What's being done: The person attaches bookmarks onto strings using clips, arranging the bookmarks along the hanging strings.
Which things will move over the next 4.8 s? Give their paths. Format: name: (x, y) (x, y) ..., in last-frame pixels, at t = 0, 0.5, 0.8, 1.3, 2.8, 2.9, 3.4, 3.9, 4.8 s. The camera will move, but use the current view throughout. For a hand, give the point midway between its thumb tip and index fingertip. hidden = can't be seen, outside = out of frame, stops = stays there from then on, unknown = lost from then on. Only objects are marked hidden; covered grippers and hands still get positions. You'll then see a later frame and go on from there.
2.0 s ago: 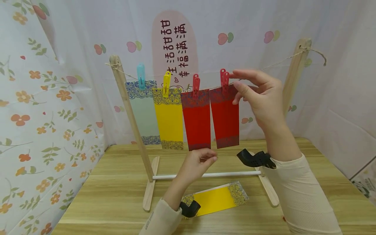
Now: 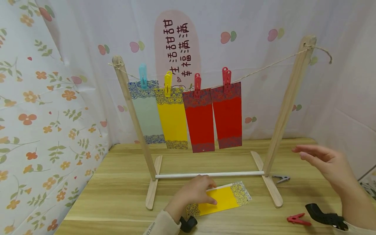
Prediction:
yellow bookmark with patterned ends: (218, 199) (218, 199) (218, 199) (219, 199) (218, 202) (220, 202) (220, 204) (224, 202) (230, 180)
gray plastic clip: (281, 179) (281, 179) (281, 179) (281, 179) (287, 191) (287, 190) (288, 181) (288, 182) (279, 167)
left hand: (219, 198) (221, 199) (221, 200) (218, 203) (218, 200) (219, 200) (221, 199) (224, 196) (227, 180)
right hand: (301, 151) (295, 165) (288, 173) (283, 179) (289, 193) (289, 192) (287, 182) (284, 179) (279, 167)

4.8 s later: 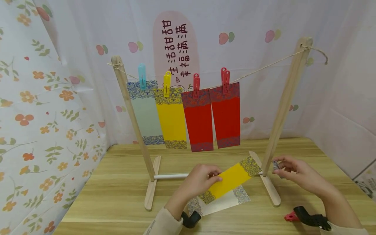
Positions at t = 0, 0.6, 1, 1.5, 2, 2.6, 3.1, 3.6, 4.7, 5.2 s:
yellow bookmark with patterned ends: (229, 180) (231, 167) (235, 158) (237, 145) (239, 140) (243, 133) (244, 124) (247, 118) (252, 115) (251, 117)
gray plastic clip: (276, 166) (271, 156) (271, 146) (268, 130) (262, 121) (260, 100) (263, 86) (261, 75) (261, 69) (259, 76)
left hand: (226, 179) (226, 169) (227, 162) (229, 151) (233, 147) (237, 141) (238, 133) (240, 128) (246, 125) (246, 125)
right hand: (277, 166) (272, 158) (271, 147) (270, 131) (266, 121) (263, 98) (268, 82) (268, 70) (263, 60) (261, 69)

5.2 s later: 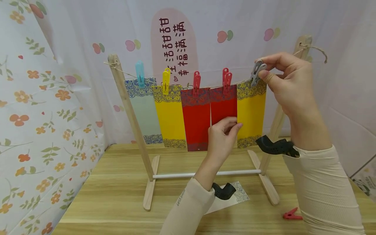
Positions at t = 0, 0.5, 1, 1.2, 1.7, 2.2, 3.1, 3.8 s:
left hand: (245, 123) (246, 122) (243, 124) (241, 127) (240, 139) (243, 160) (224, 186) (215, 200)
right hand: (260, 65) (261, 67) (259, 72) (259, 72) (261, 69) (268, 69) (288, 123) (301, 171)

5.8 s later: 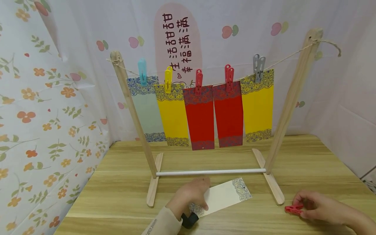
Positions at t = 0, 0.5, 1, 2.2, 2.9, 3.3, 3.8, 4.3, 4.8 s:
cream bookmark with patterned ends: (222, 196) (221, 197) (222, 196) (231, 187) (243, 172) (248, 162) (255, 151) (262, 139) (270, 130)
red plastic clip: (294, 209) (291, 200) (288, 192) (290, 173) (290, 156) (291, 142) (296, 121) (300, 104) (296, 90)
left hand: (210, 201) (210, 196) (209, 194) (221, 189) (230, 179) (234, 172) (243, 164) (251, 154) (259, 146)
right hand: (301, 211) (296, 202) (294, 193) (290, 171) (290, 154) (294, 140) (299, 116) (304, 97) (301, 85)

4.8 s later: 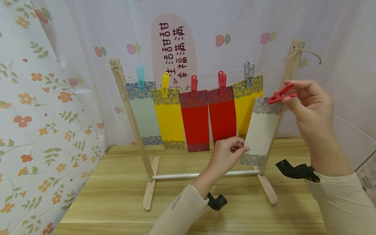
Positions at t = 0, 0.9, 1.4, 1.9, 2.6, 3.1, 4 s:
cream bookmark with patterned ends: (261, 132) (273, 120) (274, 114) (273, 112) (273, 111) (276, 110) (275, 108)
red plastic clip: (282, 94) (284, 65) (288, 55) (288, 56) (288, 61) (289, 65) (287, 68)
left hand: (251, 147) (262, 139) (265, 134) (265, 132) (265, 131) (267, 130) (266, 128)
right hand: (288, 90) (291, 59) (294, 45) (292, 45) (290, 51) (289, 55) (287, 59)

